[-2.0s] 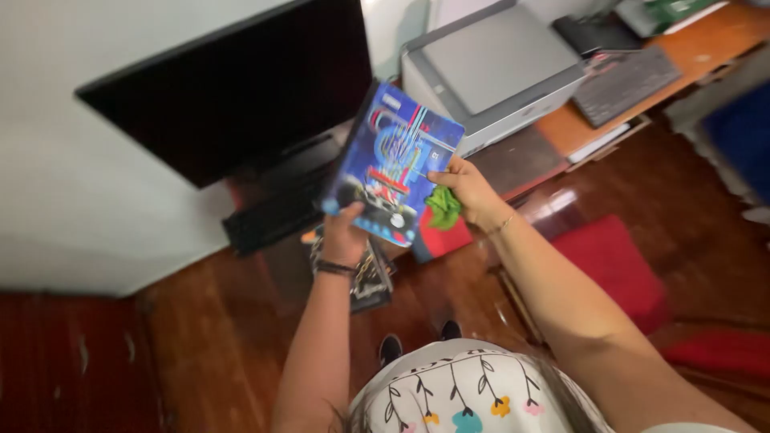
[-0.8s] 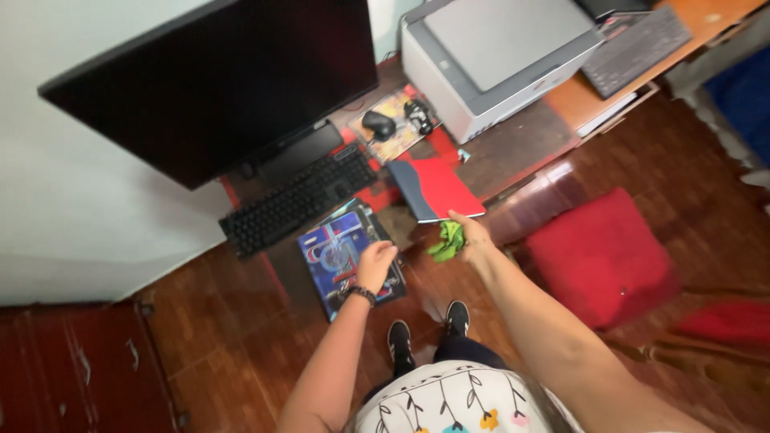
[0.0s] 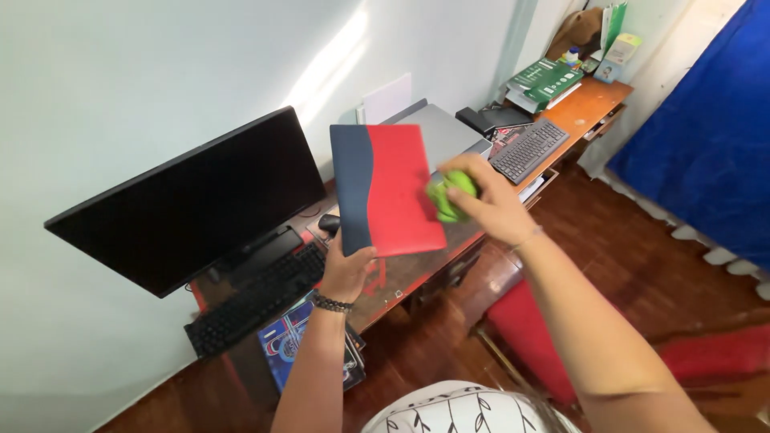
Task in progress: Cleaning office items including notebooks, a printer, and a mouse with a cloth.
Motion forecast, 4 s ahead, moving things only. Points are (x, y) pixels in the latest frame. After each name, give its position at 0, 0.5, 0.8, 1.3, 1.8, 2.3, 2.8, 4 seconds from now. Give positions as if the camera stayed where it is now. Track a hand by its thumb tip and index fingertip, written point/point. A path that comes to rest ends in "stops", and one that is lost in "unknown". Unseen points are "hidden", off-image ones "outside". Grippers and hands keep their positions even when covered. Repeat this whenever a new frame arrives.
red and navy notebook: (385, 190) (451, 190) (451, 173) (408, 168) (384, 190) (377, 240) (380, 233) (430, 171)
green cloth: (451, 196) (460, 116) (415, 169) (418, 205) (438, 144) (388, 169) (415, 148) (441, 192)
left hand: (372, 249)/(371, 225) (423, 256)/(419, 217) (417, 255)/(413, 219) (388, 249)/(382, 210) (374, 256)/(372, 231) (365, 270)/(364, 242) (360, 277)/(364, 261) (368, 206)/(405, 186)
right hand: (451, 193)/(444, 172) (430, 122)/(418, 81) (403, 198)/(387, 179) (413, 231)/(389, 201) (439, 154)/(452, 111) (379, 166)/(375, 143) (392, 147)/(399, 137) (415, 223)/(399, 180)

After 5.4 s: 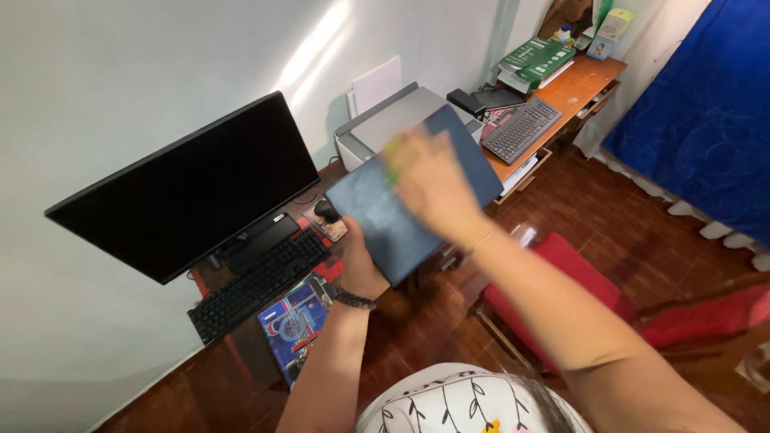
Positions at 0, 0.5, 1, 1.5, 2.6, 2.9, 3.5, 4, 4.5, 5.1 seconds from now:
red and navy notebook: (411, 195) (394, 200) (372, 217) (356, 216) (413, 160) (420, 145) (408, 158) (433, 168) (412, 192) (423, 220)
green cloth: (397, 159) (323, 219) (374, 157) (390, 150) (360, 195) (372, 186) (506, 150) (493, 175) (467, 173) (312, 229)
left hand: (345, 218)/(392, 200) (305, 233)/(353, 201) (282, 242)/(337, 207) (288, 248)/(335, 223) (328, 191)/(371, 170) (331, 190)/(375, 170) (360, 195)/(377, 189) (370, 208)/(343, 169) (406, 266)/(406, 205) (371, 258)/(366, 230)
right hand: (398, 187)/(386, 148) (334, 256)/(313, 220) (372, 184)/(366, 136) (387, 185)/(374, 144) (370, 220)/(347, 184) (376, 220)/(361, 179) (510, 124)/(494, 127) (480, 138)/(467, 140) (450, 126)/(436, 141) (322, 250)/(304, 226)

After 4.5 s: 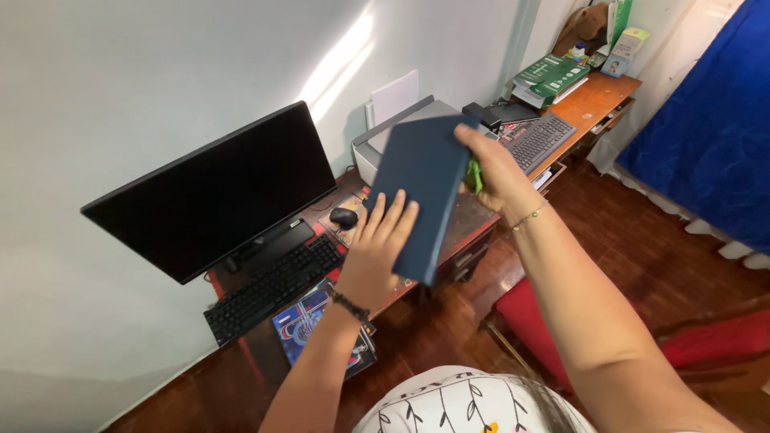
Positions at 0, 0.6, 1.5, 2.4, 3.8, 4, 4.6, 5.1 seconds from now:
red and navy notebook: (421, 192) (436, 219) (384, 215) (347, 210) (336, 350) (318, 340) stops
green cloth: (475, 176) (325, 224) (396, 177) (431, 216) (386, 285) (418, 263) (443, 271) (447, 286)
small teal and white item: hidden hidden hidden hidden (416, 222) (416, 222) (426, 257) hidden
left hand: (414, 264)/(415, 205) (380, 257)/(376, 229) (301, 248)/(354, 223) (271, 254)/(316, 229) (313, 349)/(306, 357) (338, 312)/(335, 327) (392, 280)/(387, 289) (423, 271)/(419, 263)
right hand: (459, 130)/(445, 144) (334, 245)/(318, 221) (399, 202)/(389, 164) (430, 192)/(418, 182) (383, 291)/(383, 284) (414, 253)/(411, 247) (441, 273)/(437, 267) (454, 287)/(447, 275)

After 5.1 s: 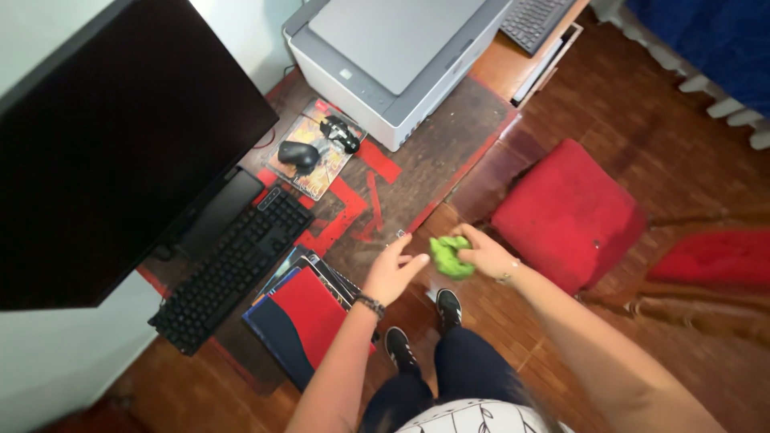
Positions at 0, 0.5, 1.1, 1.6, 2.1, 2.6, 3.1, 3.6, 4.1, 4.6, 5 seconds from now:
green cloth: (450, 256) (446, 213) (496, 6) (453, 39) (408, 60) (338, 20) outside outside outside (360, 31) outside
left hand: (423, 255)/(415, 240) (434, 211)/(426, 211) (416, 118)/(372, 89) (404, 120)/(361, 98) (397, 118)/(359, 93) (399, 112)/(357, 92) (396, 111)/(353, 88) (395, 108)/(351, 83) (408, 108)/(346, 78) (407, 117)/(346, 85) (405, 121)/(343, 88)
right hand: (460, 258)/(449, 241) (462, 206)/(452, 189) (494, 24)/outside (450, 68)/(449, 37) (392, 90)/(374, 75) (316, 38)/(307, 32) outside (341, 27)/(317, 3) outside (373, 70)/(356, 40) (438, 22)/(438, 3)

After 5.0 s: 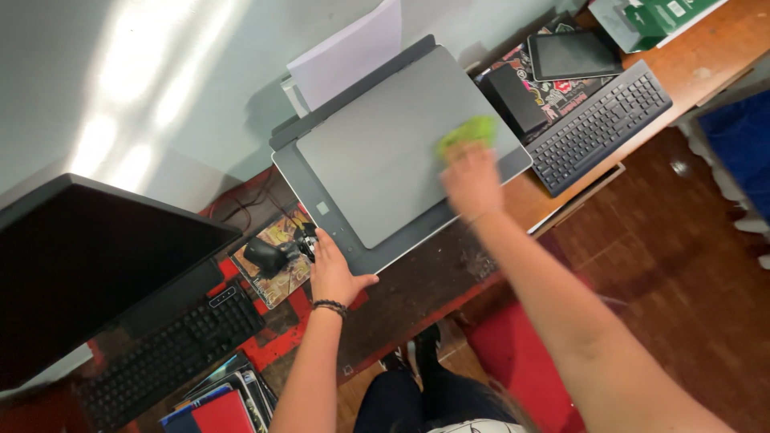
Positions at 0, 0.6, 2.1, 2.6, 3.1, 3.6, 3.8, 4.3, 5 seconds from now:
green cloth: (467, 138) (452, 162) (426, 166) (433, 163) (420, 184) (457, 191) (435, 221) (490, 195) (466, 247)
printer front cover: (439, 220) (439, 220) (439, 220) (439, 220) (439, 220) (439, 220) (439, 220) (439, 220) (454, 248)
left hand: (378, 280)/(315, 230) (394, 279)/(380, 224) (371, 237)/(363, 226) (372, 234)/(363, 224) (371, 236)/(362, 226) (366, 238)/(358, 227) (360, 237)/(356, 227) (358, 272)/(336, 263) (369, 296)/(369, 280)
right hand: (442, 176)/(449, 152) (444, 199)/(445, 175) (427, 202)/(415, 179) (437, 204)/(423, 180) (429, 216)/(413, 199) (452, 223)/(445, 200) (443, 255)/(430, 238) (480, 223)/(476, 204) (455, 264)/(452, 257)

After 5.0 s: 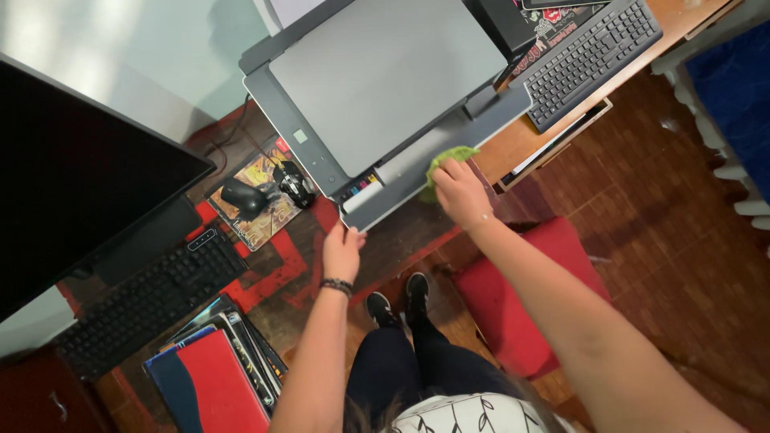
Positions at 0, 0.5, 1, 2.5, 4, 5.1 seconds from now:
green cloth: (448, 165) (482, 179) (475, 190) (397, 235) hidden (450, 135)
printer front cover: (436, 165) (451, 173) (456, 188) (449, 187) stops
left hand: (352, 227)/(352, 214) (353, 228)/(364, 228) (379, 257)/(373, 243) (382, 265)/(374, 247) stops
right hand: (437, 184)/(433, 176) (494, 173)/(497, 166) (470, 197)/(472, 190) (403, 231)/(397, 222) (387, 225)/(359, 205) (449, 149)/(449, 138)

